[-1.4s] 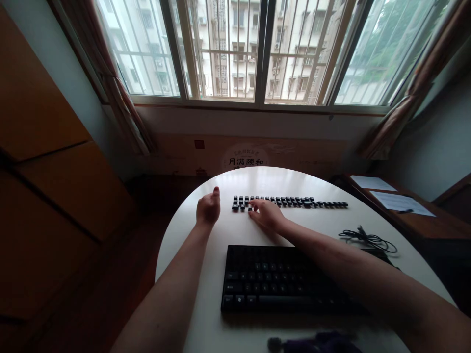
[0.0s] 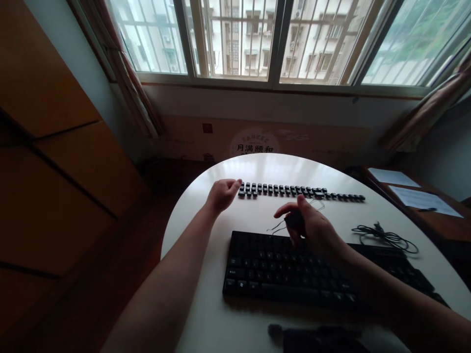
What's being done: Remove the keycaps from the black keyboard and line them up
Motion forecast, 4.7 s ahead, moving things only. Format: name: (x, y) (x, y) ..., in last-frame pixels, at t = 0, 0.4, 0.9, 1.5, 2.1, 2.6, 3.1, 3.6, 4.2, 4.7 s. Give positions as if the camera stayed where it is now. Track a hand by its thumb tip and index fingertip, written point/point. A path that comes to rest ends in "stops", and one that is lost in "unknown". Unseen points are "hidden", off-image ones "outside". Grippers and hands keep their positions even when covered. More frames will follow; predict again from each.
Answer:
wire keycap puller: (294, 220) (284, 234) (285, 233) (282, 236) (275, 247) (291, 233) (298, 221) hidden hidden hidden
black keycap: hidden hidden hidden hidden hidden (267, 236) (265, 205) (262, 216) (261, 213) (266, 201)
left hand: (241, 183)/(231, 197) (262, 227)/(245, 224) (257, 243)/(246, 232) (257, 242)/(246, 231) (255, 241)/(246, 232) (260, 233)/(249, 231) (272, 205)/(257, 215) (268, 215)/(260, 225) (269, 211)/(259, 225) (262, 206)/(254, 224)
right hand: (296, 198)/(275, 217) (271, 236)/(268, 235) (284, 226)/(273, 239) (275, 235)/(273, 249) (268, 251)/(269, 260) (286, 228)/(279, 237) (294, 216)/(284, 219) (291, 230)/(279, 229) (265, 217)/(263, 212) (266, 204)/(266, 201)

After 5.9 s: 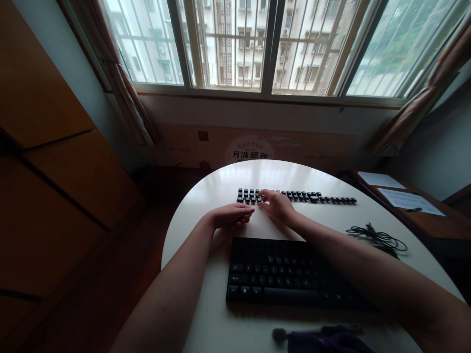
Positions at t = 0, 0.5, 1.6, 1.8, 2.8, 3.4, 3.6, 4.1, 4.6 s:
wire keycap puller: hidden (309, 221) (292, 241) (291, 241) (289, 249) (299, 241) (313, 235) (317, 232) hidden
black keycap: hidden hidden hidden hidden hidden (282, 241) (289, 227) (288, 219) (290, 223)
left hand: (259, 210)/(247, 218) (262, 218)/(248, 220) (278, 244)/(262, 237) (277, 244)/(261, 237) (276, 244)/(263, 236) (277, 240)/(264, 241) (280, 220)/(273, 232) (288, 220)/(283, 230) (298, 230)/(287, 238)
right hand: (261, 203)/(258, 197) (316, 205)/(291, 213) (281, 244)/(281, 250) (282, 248)/(282, 253) (278, 255)/(278, 256) (292, 242)/(289, 245) (302, 235)/(297, 238) (310, 230)/(299, 231) (312, 227)/(300, 222)

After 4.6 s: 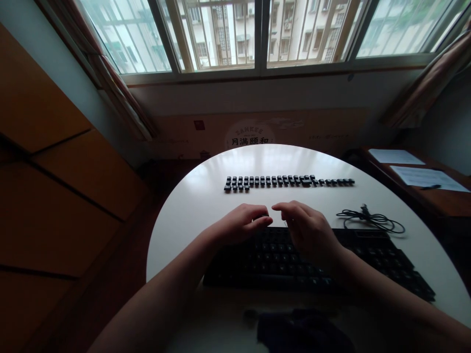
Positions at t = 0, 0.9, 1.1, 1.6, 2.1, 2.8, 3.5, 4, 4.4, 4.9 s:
wire keycap puller: hidden hidden hidden hidden hidden hidden (279, 191) (281, 230) (282, 229) (278, 230)
black keycap: (268, 212) (276, 216) (275, 216) (257, 192) (255, 190) stops
left hand: (273, 220)/(265, 227) (253, 209)/(241, 219) (251, 225)/(241, 227) (247, 235)/(239, 230) (247, 235)/(239, 231) (248, 235)/(239, 231) (250, 230)/(240, 230) (258, 231)/(250, 229) (258, 229)/(252, 227) (258, 229)/(248, 228)
right hand: (285, 216)/(273, 211) (277, 220)/(275, 218) (275, 220)/(273, 218) (258, 195)/(256, 193) (255, 192)/(255, 190) (253, 191)/(250, 185) (274, 175)/(263, 188) (269, 237)/(269, 233) (274, 231)/(272, 239) (268, 237)/(269, 243)

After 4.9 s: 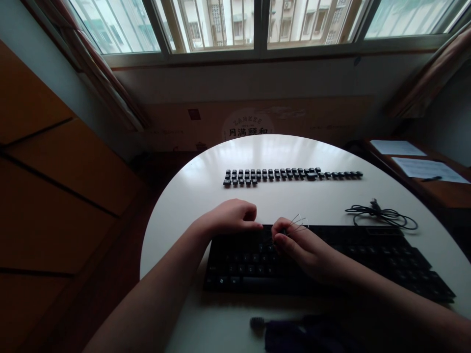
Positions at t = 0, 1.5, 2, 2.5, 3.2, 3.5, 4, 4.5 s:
wire keycap puller: (286, 230) (294, 233) (306, 226) (297, 249) (287, 236) hidden hidden hidden
black keycap: hidden (263, 221) (263, 204) (272, 222) (274, 221) (271, 192) (262, 182) (259, 183)
left hand: (262, 228)/(250, 226) (264, 213)/(258, 221) (270, 207)/(259, 220) (287, 231)/(277, 236) (282, 228)/(274, 233) (253, 195)/(250, 215) (253, 197)/(248, 217) (254, 199)/(247, 219)
right hand: (274, 238)/(275, 244) (287, 236)/(282, 237) (297, 226)/(293, 232) (291, 233)/(280, 223) (281, 229)/(272, 220) (273, 195)/(271, 193) (263, 184)/(260, 179) (261, 183)/(259, 181)

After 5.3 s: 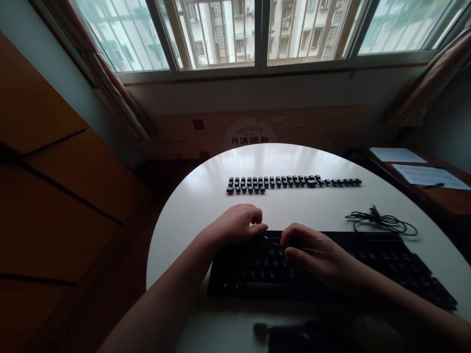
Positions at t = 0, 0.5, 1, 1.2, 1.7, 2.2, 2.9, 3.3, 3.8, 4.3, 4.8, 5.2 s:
wire keycap puller: (296, 245) (296, 232) (291, 246) (288, 251) (302, 240) (309, 239) (301, 246) (296, 242) (290, 239) hidden hidden hidden
black keycap: hidden hidden hidden hidden (272, 238) (277, 216) (271, 216) (268, 214) (278, 222) (275, 193) (272, 189) (268, 188)
left hand: (267, 228)/(258, 229) (268, 237)/(261, 234) (267, 237)/(262, 233) (267, 237)/(261, 234) (267, 235)/(261, 232) (279, 222)/(270, 229) (274, 222)/(268, 228) (271, 220)/(262, 228) (282, 231)/(287, 235) (265, 218)/(249, 227) stops
right hand: (285, 252)/(283, 250) (285, 234)/(285, 242) (276, 253)/(282, 256) (274, 258)/(281, 260) (290, 240)/(289, 244) (297, 240)/(297, 243) (293, 243)/(290, 249) (302, 228)/(296, 232) (287, 232)/(273, 223) (276, 197)/(273, 194) (272, 194)/(270, 190) (270, 192)/(269, 189)

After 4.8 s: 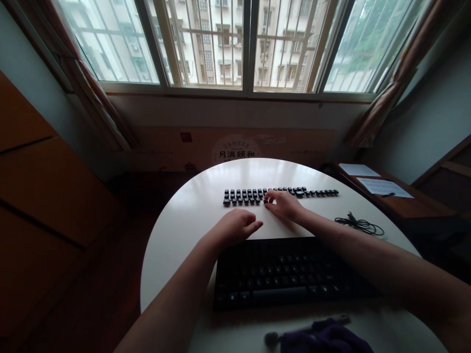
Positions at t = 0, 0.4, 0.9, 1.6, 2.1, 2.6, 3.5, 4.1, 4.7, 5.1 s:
wire keycap puller: hidden hidden hidden (302, 236) (307, 236) (307, 238) (304, 243) (305, 246) (305, 241) (312, 244)
black keycap: hidden hidden hidden hidden hidden hidden hidden (286, 254) (280, 234) (279, 229)
left hand: (263, 224)/(248, 234) (263, 226)/(249, 234) (263, 228)/(250, 236) (266, 238)/(259, 240) (268, 243)/(260, 243) (268, 244)/(261, 243) (269, 244)/(261, 243) (269, 244)/(262, 243) (276, 234)/(271, 238) (281, 234)/(276, 236)
right hand: (267, 205)/(265, 201) (265, 203)/(263, 200) (292, 193)/(285, 203) (297, 240)/(290, 237) (302, 235)/(297, 249) (302, 235)/(295, 246) (293, 247)/(294, 258) (295, 250)/(294, 257) (304, 238)/(297, 242) (307, 247)/(299, 247)

